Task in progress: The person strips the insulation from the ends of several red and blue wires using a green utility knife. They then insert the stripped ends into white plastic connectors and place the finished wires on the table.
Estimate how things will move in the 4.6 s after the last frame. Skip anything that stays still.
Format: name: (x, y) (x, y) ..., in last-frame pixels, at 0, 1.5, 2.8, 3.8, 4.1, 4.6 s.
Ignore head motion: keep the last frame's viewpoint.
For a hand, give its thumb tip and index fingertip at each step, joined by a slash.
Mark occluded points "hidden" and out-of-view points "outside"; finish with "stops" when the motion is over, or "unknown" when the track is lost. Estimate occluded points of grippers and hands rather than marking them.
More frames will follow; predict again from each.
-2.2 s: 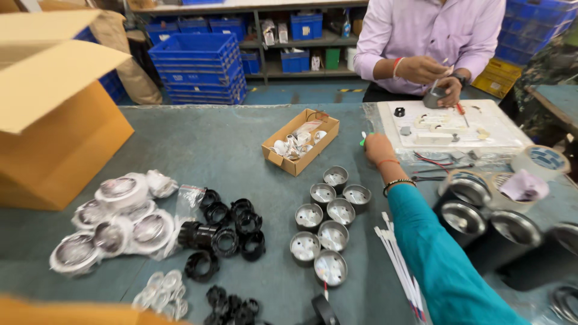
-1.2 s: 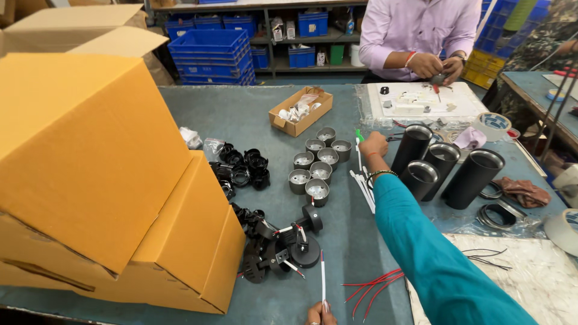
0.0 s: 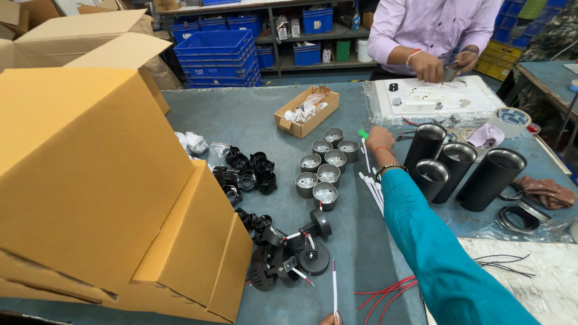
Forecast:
green utility knife: (364, 135) hidden (388, 226) stops
white cable with red and blue wire ends: (335, 293) (333, 293) (390, 296) (401, 299) stops
left hand: (342, 279)/(344, 286) (330, 284)/(330, 286) (389, 301)/(386, 293) (399, 309)/(396, 296) (401, 307)/(398, 293) (403, 307)/(401, 294)
right hand: (363, 131)/(371, 124) (363, 121)/(372, 113) (397, 268)/(386, 262) (411, 285)/(397, 273) (411, 290)/(398, 276) (412, 293)/(399, 276)

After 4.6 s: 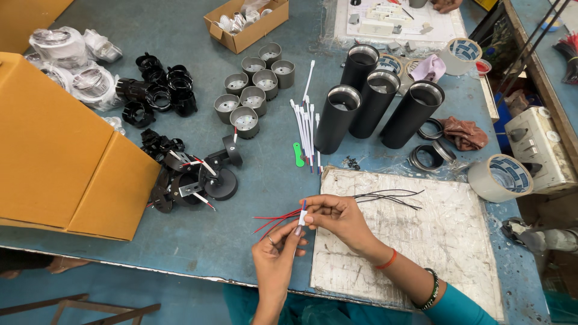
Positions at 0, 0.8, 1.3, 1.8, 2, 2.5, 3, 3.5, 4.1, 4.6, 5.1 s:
green utility knife: (298, 154) (298, 154) (298, 154) (298, 154) (298, 154) (296, 163) (284, 159) (264, 203) (264, 207) (261, 207) (275, 203)
white cable with red and blue wire ends: (300, 226) (299, 230) (300, 231) (288, 228) (268, 208) (261, 204) (261, 203) (254, 211) (258, 207) (256, 208) (251, 213)
short white insulation piece: (303, 218) (303, 220) (304, 221) (308, 208) (299, 193) (294, 189) stops
left hand: (298, 229)/(300, 219) (299, 233)/(300, 221) (299, 234)/(300, 222) (287, 228)/(289, 218) (268, 213)/(270, 205) (260, 206)/(263, 198) (262, 205)/(265, 196) (252, 200)/(255, 191) (257, 207)/(258, 196) (256, 207)/(254, 195) (250, 207)/(249, 196)
right hand: (309, 218)/(303, 203) (307, 221)/(300, 205) (307, 221)/(301, 208) (311, 208)/(305, 196) (303, 193)/(298, 185) (297, 159)/(288, 157) (287, 160)/(286, 154) (268, 200)/(266, 195) (268, 204)/(264, 200) (266, 205)/(262, 200) (280, 201)/(277, 178)

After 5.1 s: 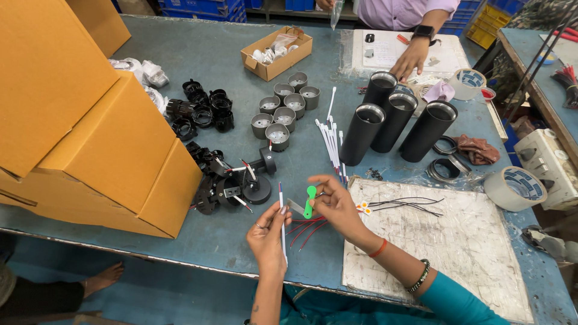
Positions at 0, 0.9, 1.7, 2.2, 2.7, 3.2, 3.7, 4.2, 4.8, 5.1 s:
green utility knife: (309, 204) (311, 211) (331, 182) (330, 196) (312, 204) (314, 209) (314, 213) (316, 215) stops
white cable with red and blue wire ends: (283, 217) (282, 221) (283, 223) (285, 224) (293, 227) (296, 227) (297, 229) (299, 229) (300, 233) (303, 236)
short white insulation piece: (321, 196) (321, 196) (321, 196) (322, 197) (304, 205) (301, 205) (301, 208) (302, 209) (303, 214) (308, 221)
left hand: (282, 211)/(280, 201) (286, 212)/(277, 203) (285, 213)/(281, 206) (285, 214)/(284, 207) (291, 217)/(292, 207) (294, 219)/(297, 207) (296, 220)/(299, 208) (297, 222)/(299, 210) (300, 227)/(302, 213) (303, 236)/(308, 220)
right hand: (311, 204)/(308, 184) (314, 208)/(313, 191) (329, 186)/(328, 174) (327, 204)/(322, 193) (311, 216)/(307, 200) (306, 216)/(304, 197) (306, 219)/(305, 199) (306, 221)/(305, 201) (309, 226)/(308, 206) (312, 232)/(312, 214)

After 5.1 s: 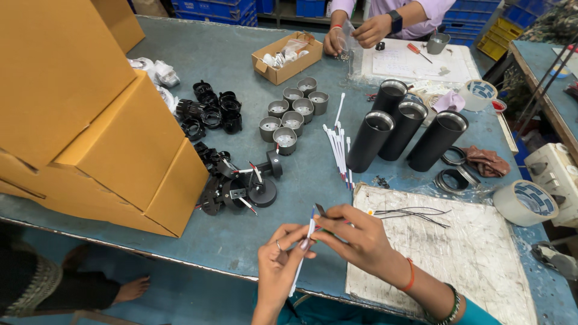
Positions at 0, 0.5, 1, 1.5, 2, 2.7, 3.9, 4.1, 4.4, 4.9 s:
green utility knife: (324, 222) (329, 235) (334, 210) (313, 224) (405, 281) (326, 286) (320, 288) stops
white cable with red and blue wire ends: (306, 241) (313, 251) (303, 228) (297, 221) (297, 262) (316, 284) stops
short white insulation piece: (312, 227) (320, 239) (322, 200) (316, 156) stops
left hand: (307, 242)/(312, 226) (308, 254)/(318, 237) (302, 233)/(307, 219) (295, 225)/(297, 211) (293, 268)/(288, 255) (314, 287)/(310, 279) (309, 287)/(306, 281) (310, 287)/(307, 283) (311, 291)/(308, 286) (310, 295)/(309, 286)
right hand: (316, 238)/(317, 219) (322, 252)/(325, 232) (325, 213)/(325, 195) (319, 226)/(310, 208) (400, 263)/(396, 267) (329, 293)/(326, 279) (322, 294)/(323, 289) (321, 293)/(325, 292) (322, 296)/(326, 295) (323, 298)/(327, 298)

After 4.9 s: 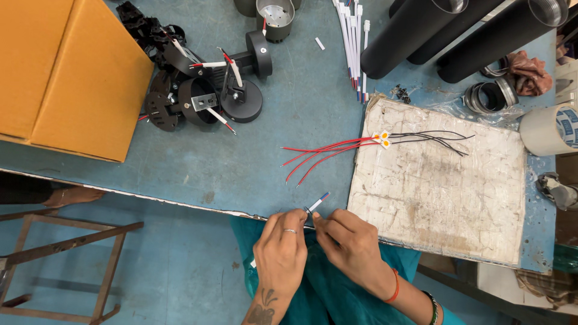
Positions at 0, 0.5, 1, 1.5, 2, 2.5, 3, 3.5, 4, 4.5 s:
green utility knife: (311, 213) (311, 213) (312, 211) (310, 210) (309, 207) (309, 205) (309, 202) stops
left hand: (300, 220)/(300, 213) (301, 222)/(301, 212) (300, 231)/(300, 208) (302, 230)/(301, 205) (297, 229)/(300, 209) (297, 235)/(299, 209) (291, 231)/(295, 210) (295, 228)/(297, 203) (296, 223)/(297, 205) (297, 223)/(299, 205)
right hand: (315, 224)/(319, 225) (315, 223)/(319, 224) (317, 220)/(316, 216) (313, 218)/(316, 216) (313, 216)/(314, 211) (312, 215)/(314, 213) (316, 212)/(312, 202) (313, 211)/(312, 203) (308, 208)/(310, 206) (314, 208)/(310, 199)

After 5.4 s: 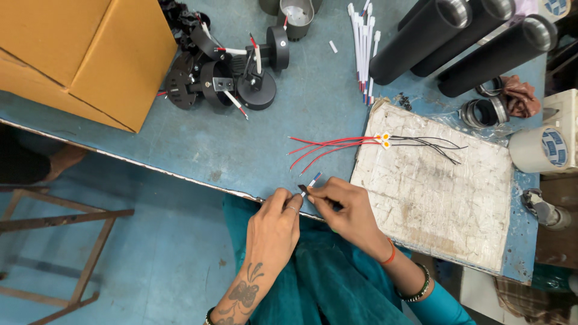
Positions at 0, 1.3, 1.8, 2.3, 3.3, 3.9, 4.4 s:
green utility knife: (306, 190) (305, 192) (324, 166) (304, 208) (328, 195) stops
white cable with red and blue wire ends: (303, 193) (303, 193) (297, 192) (285, 193) (332, 235) (346, 229) (346, 232)
left hand: (295, 210)/(299, 196) (295, 216)/(298, 196) (293, 201)/(291, 193) (281, 199)/(281, 191) (323, 237)/(330, 216) (328, 231)/(337, 226) (328, 231)/(331, 229)
right hand: (313, 197)/(311, 191) (313, 202)/(308, 196) (328, 173)/(325, 163) (309, 210)/(305, 198) (334, 233)/(341, 187) (343, 236)/(346, 209) (344, 237)/(346, 217)

